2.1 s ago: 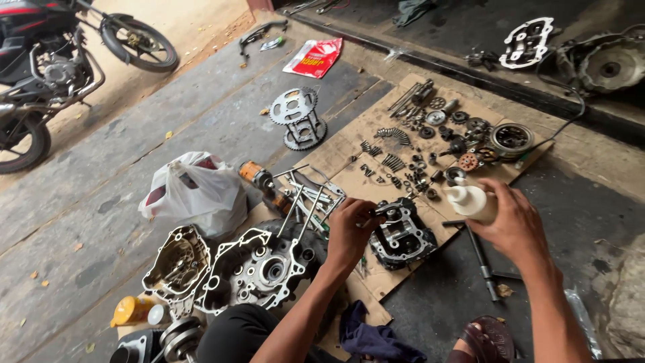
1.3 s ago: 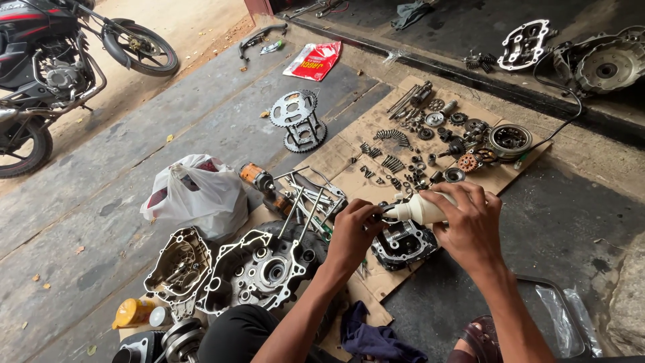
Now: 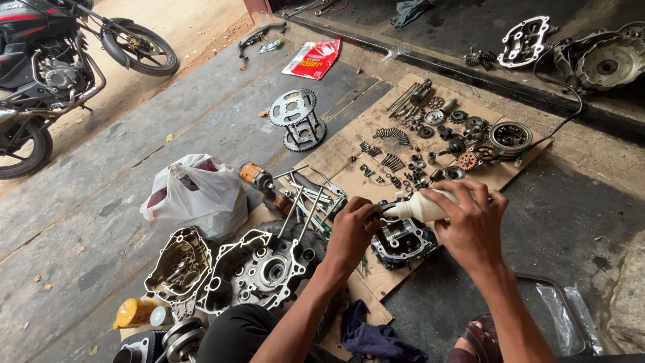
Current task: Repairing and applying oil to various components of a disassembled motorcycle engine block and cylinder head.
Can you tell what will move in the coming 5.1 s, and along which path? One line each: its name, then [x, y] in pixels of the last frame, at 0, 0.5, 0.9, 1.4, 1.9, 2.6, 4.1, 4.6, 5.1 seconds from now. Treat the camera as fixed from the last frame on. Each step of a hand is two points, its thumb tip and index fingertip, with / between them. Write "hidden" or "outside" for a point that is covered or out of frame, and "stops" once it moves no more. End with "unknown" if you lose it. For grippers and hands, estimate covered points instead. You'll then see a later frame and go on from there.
white plastic oil squeeze bottle: [423, 206] [422, 206] [425, 206] [429, 206] [440, 205] [440, 205] [437, 202] [450, 201] [459, 232]
thin steel engine valve: [382, 211] [381, 211] [383, 213] [385, 216] [386, 215] [386, 214] [384, 209] [388, 208] [365, 188]
left hand: [382, 223]/[382, 208] [383, 225]/[383, 209] [381, 223]/[381, 208] [381, 224]/[380, 208] [381, 222]/[379, 208] [380, 223]/[378, 208] [382, 219]/[378, 207] [382, 219]/[376, 206] [372, 203]/[365, 198]
right hand: [434, 223]/[425, 194] [431, 223]/[423, 195] [436, 222]/[427, 195] [442, 221]/[432, 196] [451, 222]/[441, 194] [451, 223]/[442, 195] [451, 219]/[440, 192] [466, 215]/[454, 189] [447, 242]/[464, 223]

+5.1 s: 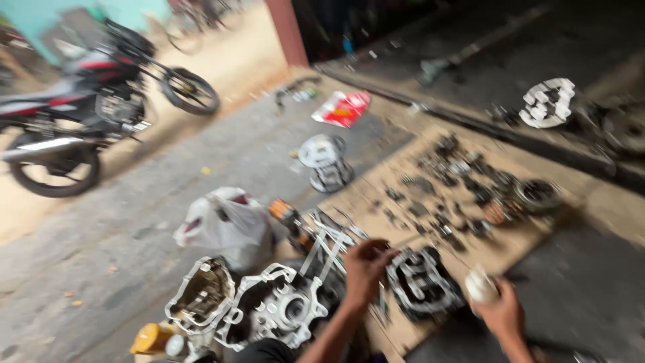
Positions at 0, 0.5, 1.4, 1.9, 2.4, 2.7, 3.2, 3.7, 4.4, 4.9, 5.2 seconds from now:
white plastic oil squeeze bottle: [482, 288] [476, 323] stops
black finned cylinder head: [424, 282] [424, 282] [424, 282] [424, 282] [425, 264] [424, 280] [433, 255] [434, 254] [441, 259] [431, 232] [417, 228]
thin steel engine valve: [388, 234] [369, 217] [363, 222] [394, 239] [470, 201] [515, 269] [503, 265] [506, 261] [476, 291] [431, 285] [419, 265]
left hand: [394, 250]/[388, 244] [360, 238]/[367, 237] [358, 240]/[368, 243] [384, 252]/[398, 258] [423, 308]/[424, 291] [438, 301]/[435, 294] [435, 304]/[431, 298] [414, 299]/[416, 279] [403, 267]/[399, 251] [395, 226]/[391, 220] [384, 221]/[388, 217]

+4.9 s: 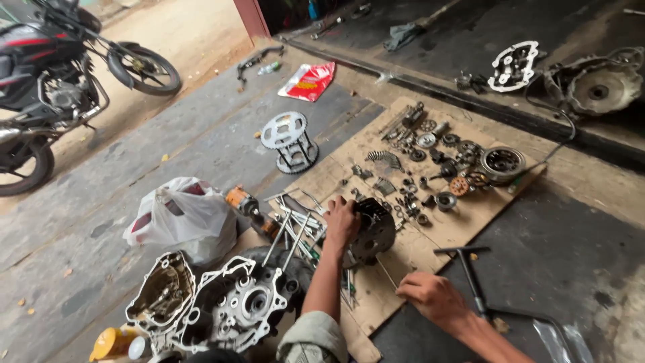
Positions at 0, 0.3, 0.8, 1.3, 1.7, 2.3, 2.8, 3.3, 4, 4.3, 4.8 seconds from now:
black finned cylinder head: [370, 231] [363, 229] [371, 219] [375, 230] [373, 228] [346, 223] [331, 259] [324, 265] [330, 271] [331, 270] [338, 267]
thin steel engine valve: [388, 274] [378, 253] [396, 243] [417, 231] [417, 230] [413, 202] [357, 275] [341, 288] [335, 298] stops
left hand: [356, 211]/[352, 205] [347, 205]/[352, 201] [365, 201]/[347, 196] [380, 241]/[356, 211] [375, 244]/[356, 211] [345, 217]/[317, 212] [303, 253]/[312, 248] [303, 265]/[304, 246] [306, 275]/[301, 247] [306, 273]/[310, 246] [305, 276]/[311, 247]
right hand: [404, 293]/[400, 292] [389, 270]/[386, 269] [404, 258]/[402, 253] [424, 250]/[425, 245] [423, 248]/[423, 243] [432, 221]/[431, 210] [382, 275]/[381, 276] [360, 296]/[358, 286] [341, 319]/[347, 309] [340, 315]/[345, 305] [348, 309]/[353, 302]

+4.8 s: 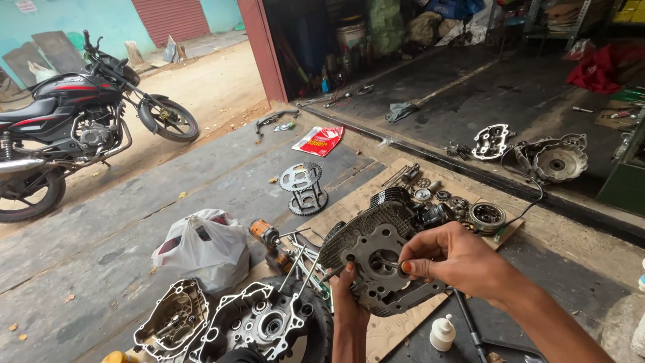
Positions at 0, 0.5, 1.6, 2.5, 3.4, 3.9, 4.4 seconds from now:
black finned cylinder head: [380, 254] [382, 254] [392, 258] [402, 282] [388, 289] stops
left hand: [351, 264]/[351, 247] [351, 264]/[355, 247] [373, 265]/[349, 247] [405, 303]/[403, 288] [400, 327]/[397, 310] [379, 318]/[374, 316] [382, 312]/[374, 311]
right hand: [400, 268]/[401, 268] [400, 273]/[400, 268] [410, 284]/[406, 271] [419, 299]/[416, 300] [408, 310]/[408, 312] unknown

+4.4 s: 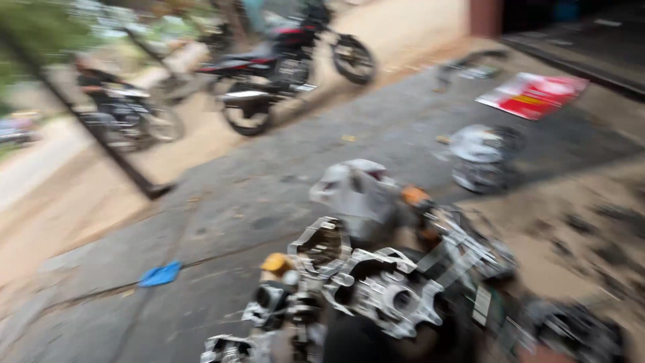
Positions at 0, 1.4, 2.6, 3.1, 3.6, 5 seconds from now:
dark blue rag: hidden [513, 351] outside outside outside outside
left hand: [526, 330]/[514, 323] [475, 262]/[455, 247] [480, 265]/[461, 249] [485, 263]/[462, 252] [485, 264]/[462, 248] [485, 260]/[467, 244]

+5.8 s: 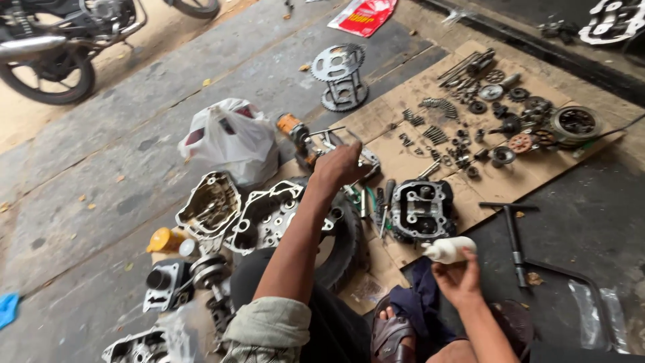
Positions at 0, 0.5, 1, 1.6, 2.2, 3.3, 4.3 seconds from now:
white plastic oil squeeze bottle: [450, 250] [399, 257] [398, 258] [397, 256] [416, 262] [586, 238] [588, 231]
left hand: [370, 169]/[354, 154] [342, 165]/[321, 154] [343, 163]/[325, 146] [346, 162]/[327, 146] [346, 164]/[329, 150] [426, 320]/[433, 312] [389, 231]/[390, 231]
right hand: [467, 249]/[449, 248] [404, 256]/[409, 254] [401, 257]/[411, 253] [398, 257]/[413, 253] [427, 255]/[419, 255] [590, 236]/[575, 229] [381, 264]/[382, 263]

